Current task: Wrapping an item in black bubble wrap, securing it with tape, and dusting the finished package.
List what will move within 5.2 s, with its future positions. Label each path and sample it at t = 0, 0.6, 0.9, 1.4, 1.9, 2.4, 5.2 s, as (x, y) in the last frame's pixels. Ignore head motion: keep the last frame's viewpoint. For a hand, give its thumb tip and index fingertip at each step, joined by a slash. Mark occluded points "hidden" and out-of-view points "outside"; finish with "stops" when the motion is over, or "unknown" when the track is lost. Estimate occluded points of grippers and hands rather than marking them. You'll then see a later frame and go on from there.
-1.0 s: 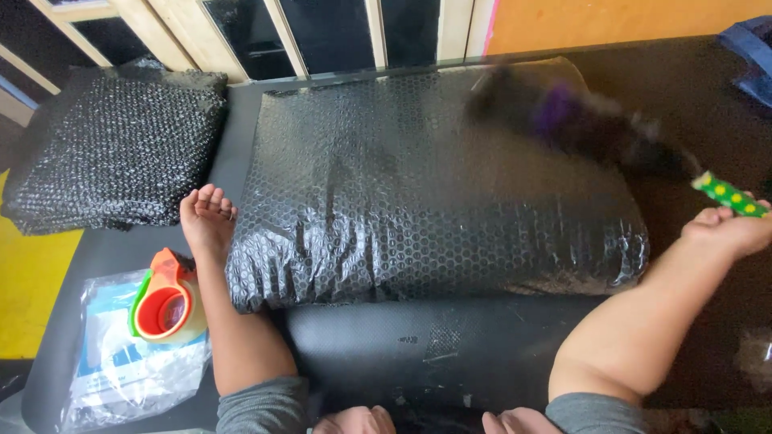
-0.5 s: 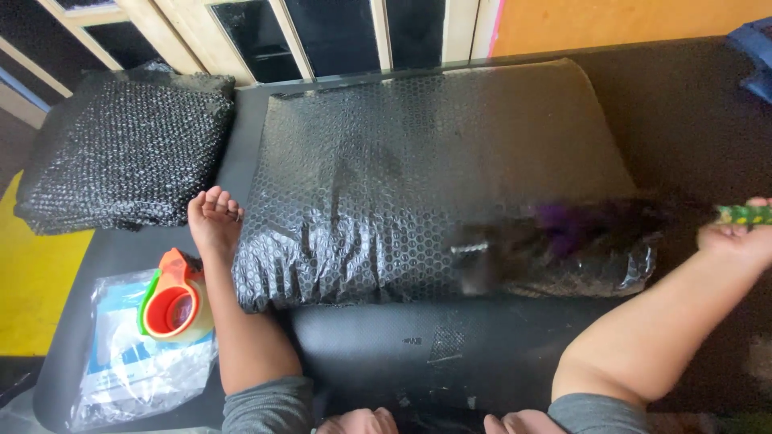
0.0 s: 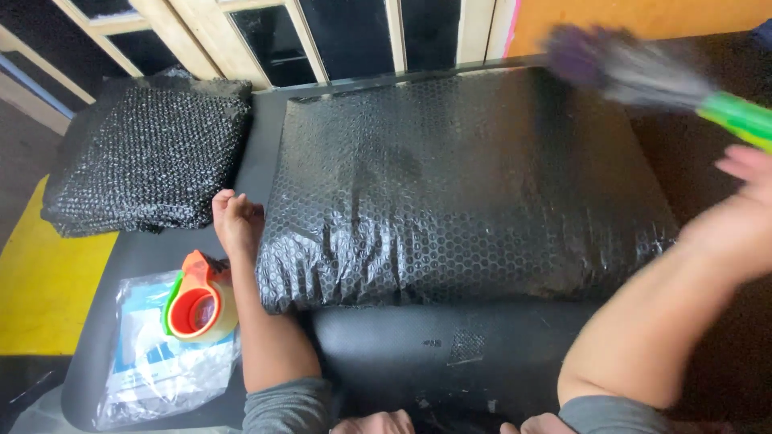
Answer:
feather duster with green handle: (613, 192) (569, 66) (451, 96) (460, 76) (544, 68) (325, 170) hidden
left hand: (245, 199)/(230, 195) (233, 200)/(227, 205) (230, 203)/(224, 204) (215, 208)/(219, 209) (216, 207)/(221, 208) (186, 228)/(198, 212) (194, 209)/(196, 208)

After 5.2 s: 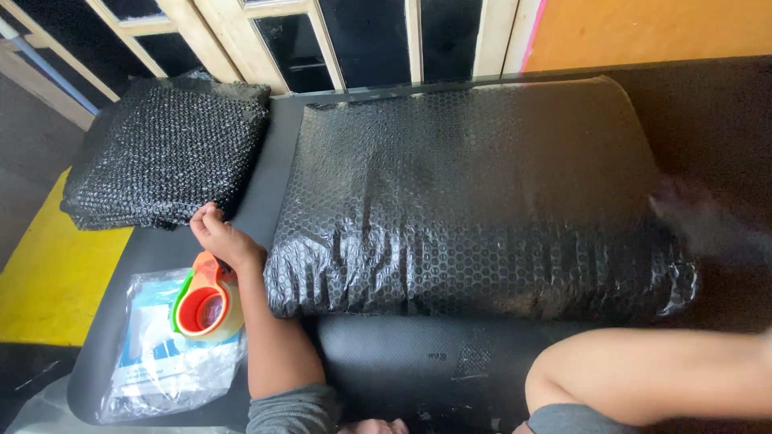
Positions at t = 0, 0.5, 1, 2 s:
left hand: (209, 208)/(211, 206) (211, 213)/(211, 206) (220, 208)/(219, 203) (226, 207)/(225, 207)

